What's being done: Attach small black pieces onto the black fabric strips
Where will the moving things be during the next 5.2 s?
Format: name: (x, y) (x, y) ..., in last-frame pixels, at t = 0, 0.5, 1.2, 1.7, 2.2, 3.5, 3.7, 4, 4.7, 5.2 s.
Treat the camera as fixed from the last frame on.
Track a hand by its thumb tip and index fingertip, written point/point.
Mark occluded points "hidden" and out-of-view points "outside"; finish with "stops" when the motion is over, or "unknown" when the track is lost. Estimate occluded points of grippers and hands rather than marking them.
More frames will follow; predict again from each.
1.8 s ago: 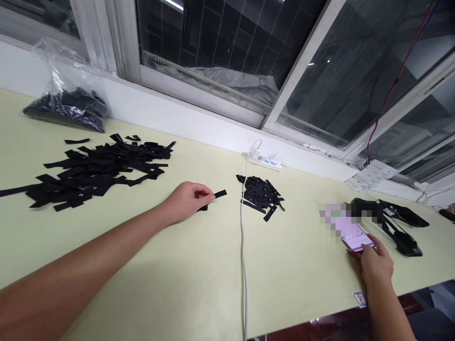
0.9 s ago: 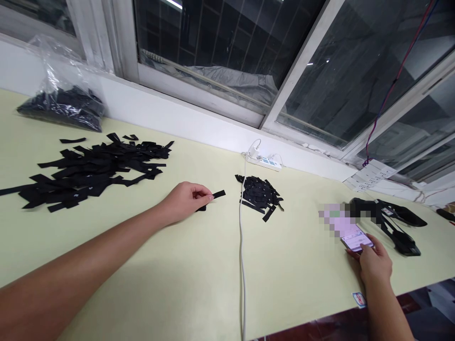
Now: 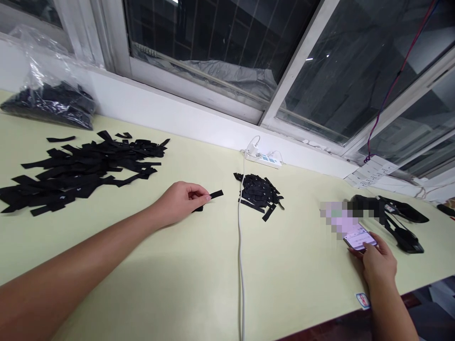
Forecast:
right hand: (359, 243)/(369, 233) (359, 243)/(368, 233) (360, 243)/(368, 233) (365, 240)/(369, 233) (342, 237)/(366, 235) (348, 247)/(371, 243) (349, 247)/(373, 243) (347, 246)/(375, 238) (350, 245)/(360, 231) (350, 245)/(362, 228)

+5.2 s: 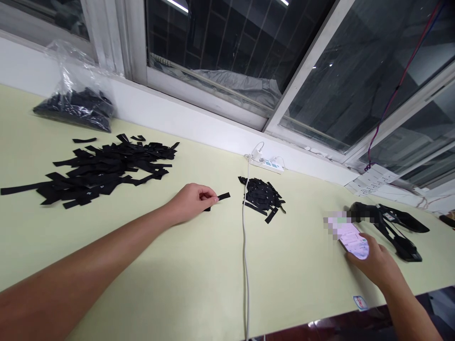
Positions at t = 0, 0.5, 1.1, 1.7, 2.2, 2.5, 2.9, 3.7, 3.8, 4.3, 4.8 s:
right hand: (349, 250)/(360, 234) (350, 251)/(367, 243) (349, 250)/(360, 233) (349, 249)/(357, 232) (349, 250)/(357, 237) (349, 250)/(357, 235) (349, 251)/(359, 235) (349, 251)/(357, 238) stops

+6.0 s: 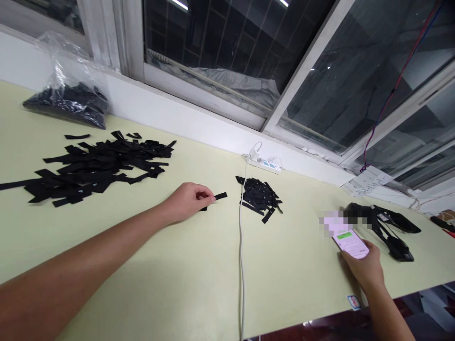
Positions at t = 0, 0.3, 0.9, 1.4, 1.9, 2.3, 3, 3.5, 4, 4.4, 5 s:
right hand: (341, 248)/(361, 241) (352, 245)/(361, 240) (355, 253)/(362, 239) (359, 252)/(363, 240) (358, 255)/(364, 239) (358, 254)/(364, 239) (354, 253)/(363, 239) (354, 252)/(362, 239) (354, 252)/(363, 239) (355, 252)/(363, 239) (358, 242)/(364, 240)

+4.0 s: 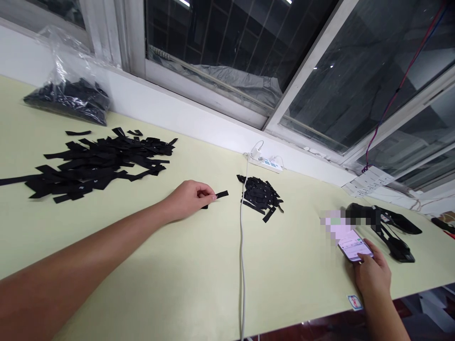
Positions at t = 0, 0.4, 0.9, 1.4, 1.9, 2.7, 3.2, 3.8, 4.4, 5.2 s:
smartphone: (348, 239) (348, 238) (347, 239) (346, 238) (347, 238) (346, 237) (346, 239) (342, 240) (335, 241) (335, 241)
right hand: (355, 253)/(364, 240) (355, 253)/(364, 239) (359, 242)/(365, 240) (354, 238)/(363, 240) (357, 238)/(363, 241) (353, 234)/(359, 243) (357, 236)/(362, 248) (352, 238)/(356, 247) (241, 195)/(238, 196) (219, 202)/(211, 196)

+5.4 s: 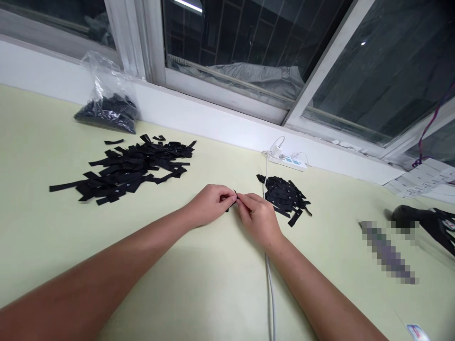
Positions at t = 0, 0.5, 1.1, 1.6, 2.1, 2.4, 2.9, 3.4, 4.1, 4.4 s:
black fabric strip: (235, 197) (236, 201) (239, 199) (242, 204) (243, 211) (243, 217) (241, 217) (236, 217) (234, 208) (232, 220)
left hand: (236, 198)/(239, 204) (237, 199)/(238, 206) (238, 198)/(239, 201) (237, 197)/(238, 200) (226, 186)/(225, 180) (230, 190)/(229, 191) (230, 195)/(230, 197) stops
right hand: (241, 203)/(232, 196) (241, 204)/(233, 197) (250, 194)/(247, 195) (245, 199)/(251, 205) (249, 206)/(258, 213) (244, 209)/(250, 216) (250, 202)/(249, 198) (241, 205)/(241, 206) (244, 205)/(239, 205) (243, 215)/(235, 215)

